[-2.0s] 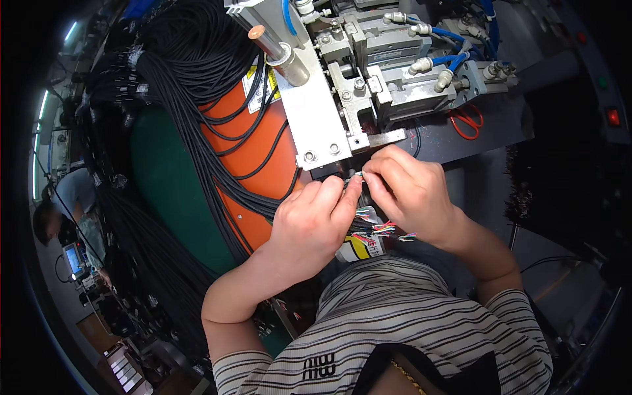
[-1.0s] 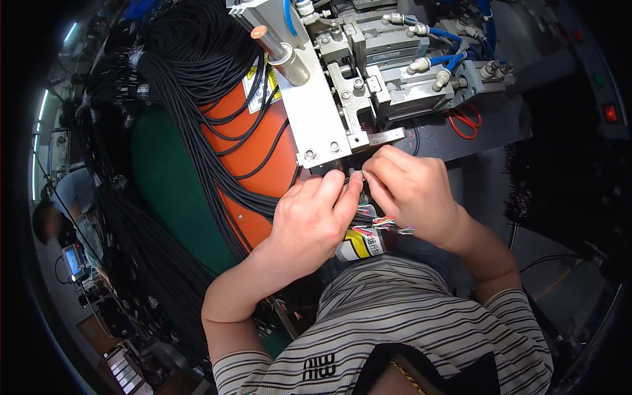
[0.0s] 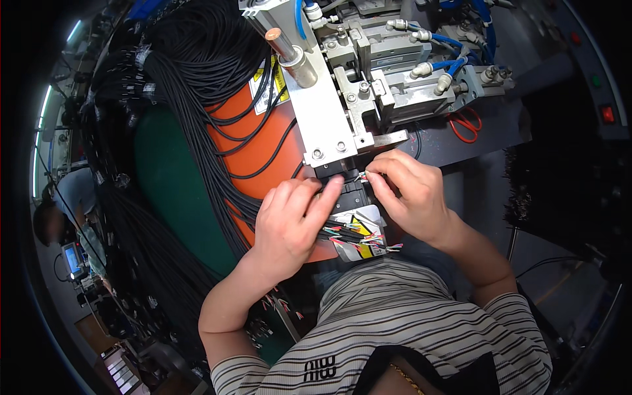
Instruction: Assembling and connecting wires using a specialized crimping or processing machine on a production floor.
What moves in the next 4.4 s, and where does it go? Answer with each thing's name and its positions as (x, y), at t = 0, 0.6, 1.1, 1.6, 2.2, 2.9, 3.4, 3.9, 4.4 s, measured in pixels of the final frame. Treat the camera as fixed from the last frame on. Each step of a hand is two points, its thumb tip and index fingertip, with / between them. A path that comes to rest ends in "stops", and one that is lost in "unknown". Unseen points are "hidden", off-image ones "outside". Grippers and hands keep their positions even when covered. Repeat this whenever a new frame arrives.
bunch of black cables with colored wire ends: (338, 230) (344, 230) (343, 230) (322, 220) (339, 236) (352, 234) (334, 224) (357, 237) (359, 234)
black cable with colored wires: (352, 179) (350, 181) (351, 181) (328, 180) hidden hidden hidden hidden hidden
left hand: (315, 213)/(339, 181) (319, 214)/(355, 180) (318, 212)/(352, 180) (303, 208)/(312, 182) (349, 207)/(348, 189) (358, 200)/(353, 193) (357, 205)/(353, 197) (348, 214)/(349, 199) (342, 215)/(357, 180)
right hand: (372, 174)/(374, 169) (374, 178)/(375, 170) (377, 174)/(376, 169) (374, 199)/(362, 176) (374, 189)/(356, 180) (372, 191)/(358, 176) (371, 192)/(356, 183) (369, 185)/(373, 180) (374, 181)/(377, 175)

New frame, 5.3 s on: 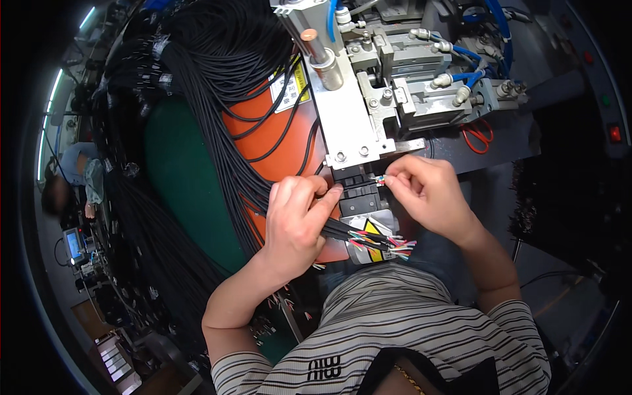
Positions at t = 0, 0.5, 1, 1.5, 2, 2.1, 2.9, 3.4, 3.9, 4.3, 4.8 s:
bunch of black cables with colored wire ends: (339, 230) (333, 240) (351, 230) (354, 235) (369, 227) (357, 225) (320, 209) (367, 226) (379, 230) (378, 227) (342, 225)
black cable with colored wires: hidden (360, 199) (367, 196) (369, 200) (374, 193) (371, 194) (368, 199) (372, 184) (373, 180) (371, 179) (348, 181)
left hand: (324, 211)/(338, 186) (346, 223)/(344, 200) (364, 208)/(361, 197) (367, 209)/(363, 200) (361, 216)/(368, 197) (368, 215)/(367, 200) (350, 223)/(358, 214) (351, 219)/(371, 183) (358, 215)/(373, 182) (354, 215)/(370, 182) (331, 213)/(341, 185)
right hand: (391, 178)/(392, 173) (384, 207)/(374, 187) (383, 189)/(378, 192) (377, 194)/(384, 191) (379, 194)/(374, 175) (381, 197)/(373, 175) (381, 201)/(369, 193) (389, 186)/(393, 182) (390, 185)/(391, 180) (385, 178)/(389, 175) (388, 210)/(379, 196)

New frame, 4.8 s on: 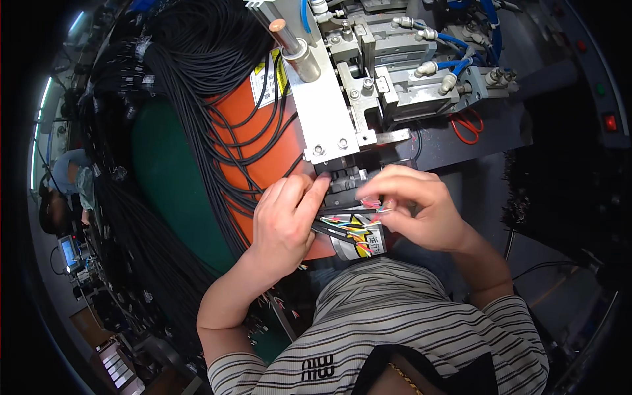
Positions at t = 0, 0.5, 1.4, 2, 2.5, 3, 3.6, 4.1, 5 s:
bunch of black cables with colored wire ends: (330, 222) (340, 222) (359, 230) (336, 218) (357, 233) (355, 224) (351, 221) (348, 223) (357, 227)
left hand: (318, 211)/(326, 181) (351, 207)/(354, 187) (359, 202)/(353, 191) (353, 204)/(354, 188) (357, 209)/(354, 201) (359, 200)/(353, 194) (356, 204)/(355, 196) (333, 220)/(351, 174) (341, 214)/(359, 180)
right hand: (376, 206)/(366, 191) (376, 175)/(365, 173) (370, 192)/(364, 172) (382, 183)/(360, 181) (378, 185)/(371, 177) (377, 184)/(367, 175) (376, 185)/(370, 181) (378, 179)/(381, 178) (374, 178)/(376, 174)

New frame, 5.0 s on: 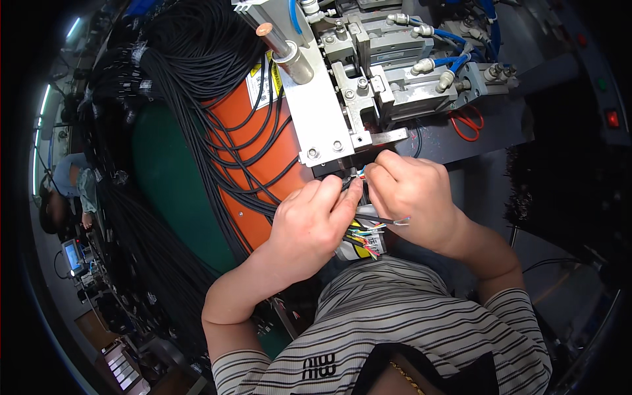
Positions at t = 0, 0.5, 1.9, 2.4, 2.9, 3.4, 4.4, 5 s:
bunch of black cables with colored wire ends: (355, 227) (342, 216) (340, 231) (332, 226) (357, 235) (345, 228) (314, 231) (307, 230)
black cable with colored wires: hidden hidden (353, 186) (356, 184) (361, 189) (355, 176) (338, 182) hidden
left hand: (340, 215)/(357, 180) (328, 210)/(347, 179) (353, 195)/(349, 193) (357, 200)/(353, 197) (343, 214)/(352, 190) (335, 216)/(355, 174) (300, 218)/(318, 190) (321, 210)/(317, 184)
right hand: (373, 177)/(375, 173) (373, 172)/(375, 168) (369, 191)/(354, 168) (373, 184)/(357, 174) (372, 180)/(373, 177) (372, 177)/(376, 173) (364, 173)/(370, 167) (333, 215)/(332, 205)

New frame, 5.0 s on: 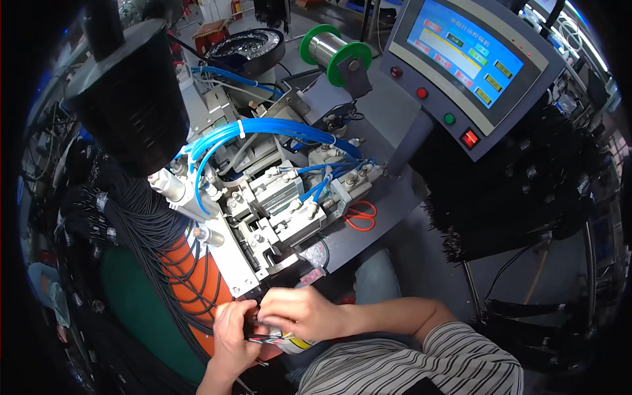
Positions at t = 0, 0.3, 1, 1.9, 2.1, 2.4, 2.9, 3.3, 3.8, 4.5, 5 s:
bunch of black cables with colored wire ends: (255, 338) (266, 340) (287, 329) (273, 324) (274, 322) (274, 322) (275, 326) (269, 323) (281, 320) (286, 320) (291, 318)
black cable with colored wires: hidden (268, 310) (284, 301) (274, 295) (276, 294) (275, 295) (272, 298) (268, 295) (274, 296) (276, 294) (275, 290)
left hand: (261, 322)/(250, 305) (270, 326)/(261, 313) (279, 313)/(275, 301) (276, 304)/(271, 297) (278, 303)/(273, 296) (278, 303)/(273, 297) (276, 304)/(271, 304) (273, 300)/(267, 299) (277, 306)/(270, 300) (275, 320)/(275, 295) (277, 317)/(277, 293)
right hand: (268, 323)/(265, 317) (280, 307)/(269, 301) (283, 290)/(276, 292) (284, 291)/(274, 287) (286, 290)/(278, 286) (286, 291)/(278, 289) (282, 295)/(277, 290) (279, 297)/(271, 287) (284, 293)/(280, 289) (290, 290)/(288, 285) (287, 287)/(285, 282)

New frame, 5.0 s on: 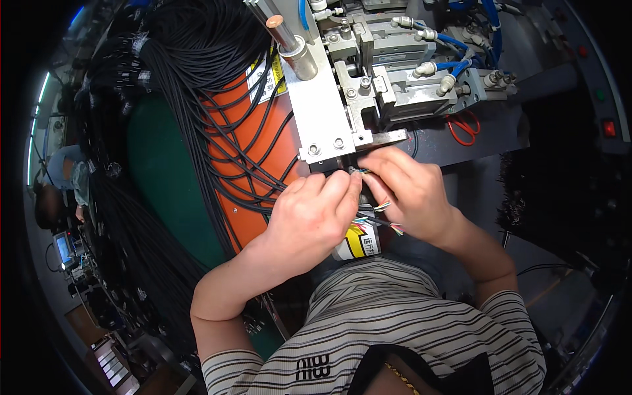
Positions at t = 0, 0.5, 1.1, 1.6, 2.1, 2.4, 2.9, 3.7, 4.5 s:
bunch of black cables with colored wire ends: (361, 216) (305, 214) (302, 233) (316, 214) (355, 222) (345, 222) (338, 217) (328, 206) (344, 220)
black cable with colored wires: (354, 173) (328, 182) hidden hidden hidden hidden hidden hidden hidden
black cable with colored wires: hidden hidden (332, 202) (349, 188) (362, 186) (356, 180) (351, 186) (357, 183) (356, 178)
left hand: (342, 209)/(357, 178) (290, 208)/(304, 188) (320, 217)/(317, 198) (326, 208)/(342, 186) (337, 202)/(348, 181) (347, 206)/(356, 185) (347, 201)/(346, 188) (348, 208)/(351, 195) (332, 214)/(351, 178)
right hand: (371, 174)/(371, 168) (357, 175)/(362, 173) (353, 206)/(342, 191) (363, 192)/(354, 171) (366, 176)/(359, 178) (365, 177)/(364, 166) (363, 192)/(356, 170) (372, 183)/(357, 176) (370, 183)/(374, 178)

